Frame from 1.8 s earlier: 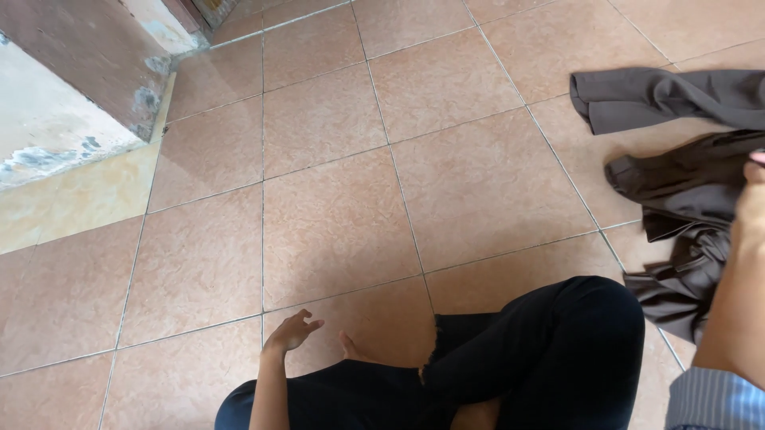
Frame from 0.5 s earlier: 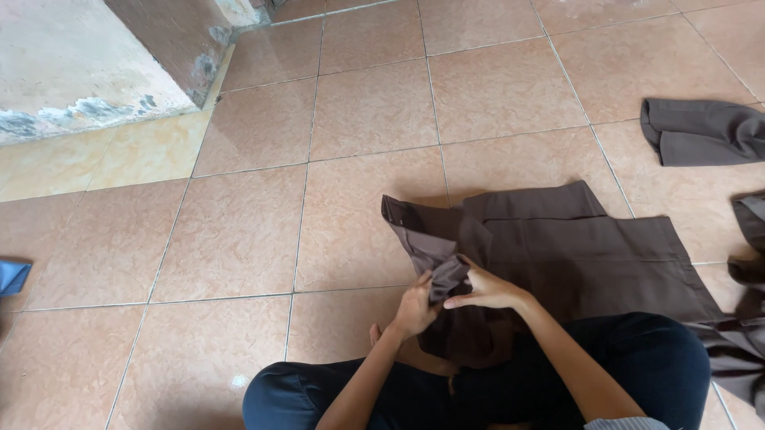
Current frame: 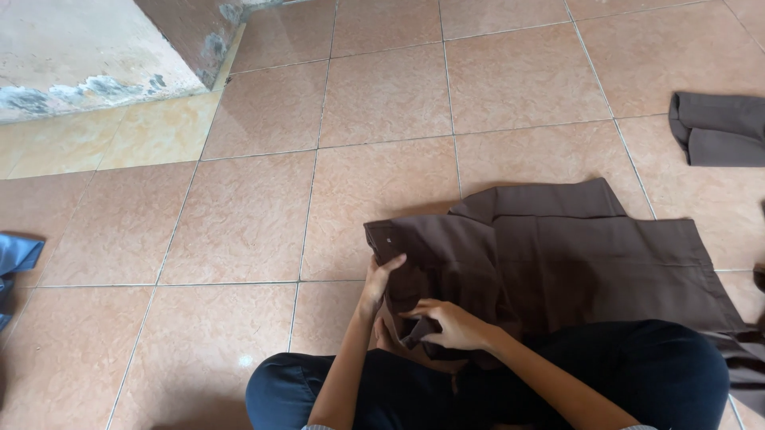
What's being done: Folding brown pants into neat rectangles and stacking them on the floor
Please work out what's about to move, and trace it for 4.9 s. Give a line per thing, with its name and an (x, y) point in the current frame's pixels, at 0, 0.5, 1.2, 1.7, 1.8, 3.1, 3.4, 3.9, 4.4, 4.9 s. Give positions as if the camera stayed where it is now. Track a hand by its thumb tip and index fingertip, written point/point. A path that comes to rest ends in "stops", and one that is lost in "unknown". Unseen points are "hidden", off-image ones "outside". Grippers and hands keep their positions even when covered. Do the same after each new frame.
brown pants: (532, 269) (543, 272) (525, 288) (459, 285) (453, 280) (444, 229) (445, 230) (446, 223) (439, 224) (462, 223)
left hand: (399, 247)/(385, 245) (434, 298)/(437, 269) (395, 267)/(409, 256) (282, 250)/(287, 247) (267, 243)/(271, 240) (387, 259)/(359, 254) (431, 271)/(402, 257) stops
right hand: (427, 343)/(408, 319) (465, 262)/(464, 224) (477, 269)/(473, 240) (536, 246)/(530, 226) (540, 246)/(536, 227) (618, 228)/(631, 233) (663, 219)/(690, 238) (630, 158)/(639, 152) (612, 207)/(628, 210) (711, 230)/(720, 229)

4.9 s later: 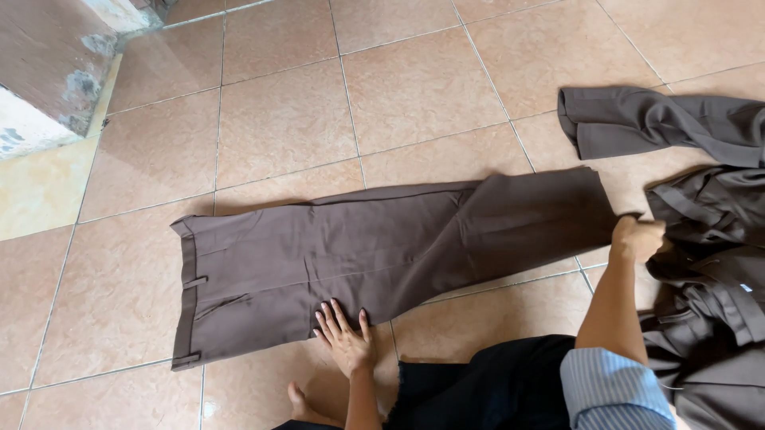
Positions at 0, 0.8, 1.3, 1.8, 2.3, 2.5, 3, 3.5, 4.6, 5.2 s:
brown pants: (394, 253) (411, 261) (416, 257) (420, 249) (414, 252) (413, 254) (410, 266) (412, 258) (357, 266) (364, 267)
left hand: (362, 313)/(331, 302) (365, 313)/(331, 302) (371, 328)/(336, 299) (374, 318)/(329, 303) (367, 324)/(330, 300) (368, 316)/(324, 301) (379, 227)/(382, 211) (369, 197)/(363, 189) (369, 193)/(394, 184) (365, 250)/(348, 233)
right hand: (633, 227)/(641, 225) (642, 246)/(668, 236) (533, 201)/(528, 191) (554, 190)/(584, 168) (619, 228)/(647, 229) (626, 229)/(649, 237) (620, 227)/(638, 234) (629, 227)/(642, 230) (399, 223)/(407, 208) (466, 234)/(474, 215)

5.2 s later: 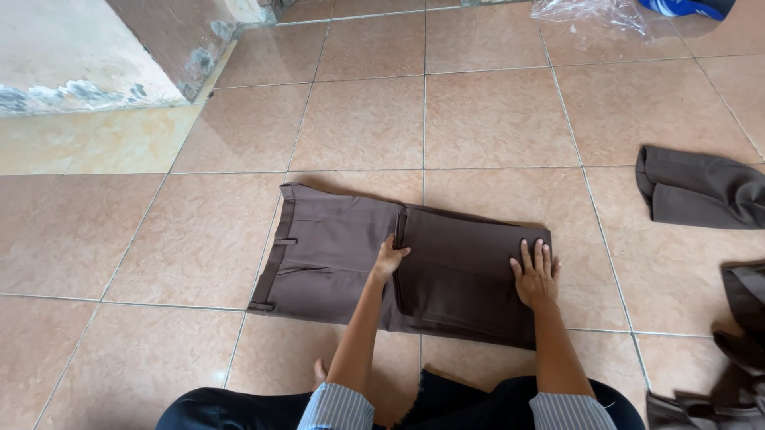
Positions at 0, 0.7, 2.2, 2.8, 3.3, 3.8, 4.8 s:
brown pants: (404, 265) (422, 272) (400, 271) (396, 277) (412, 282) (422, 257) (424, 286)
left hand: (409, 249)/(396, 230) (447, 303)/(435, 274) (344, 222)/(350, 230) (350, 268)/(323, 255) (357, 268)/(349, 256) (315, 244)/(316, 242) (404, 290)/(376, 265)
right hand: (512, 257)/(524, 241) (555, 244)/(560, 239) (438, 276)/(450, 253) (427, 292)/(453, 252) (468, 264)/(476, 250) (510, 257)/(501, 257) (470, 273)/(481, 255)

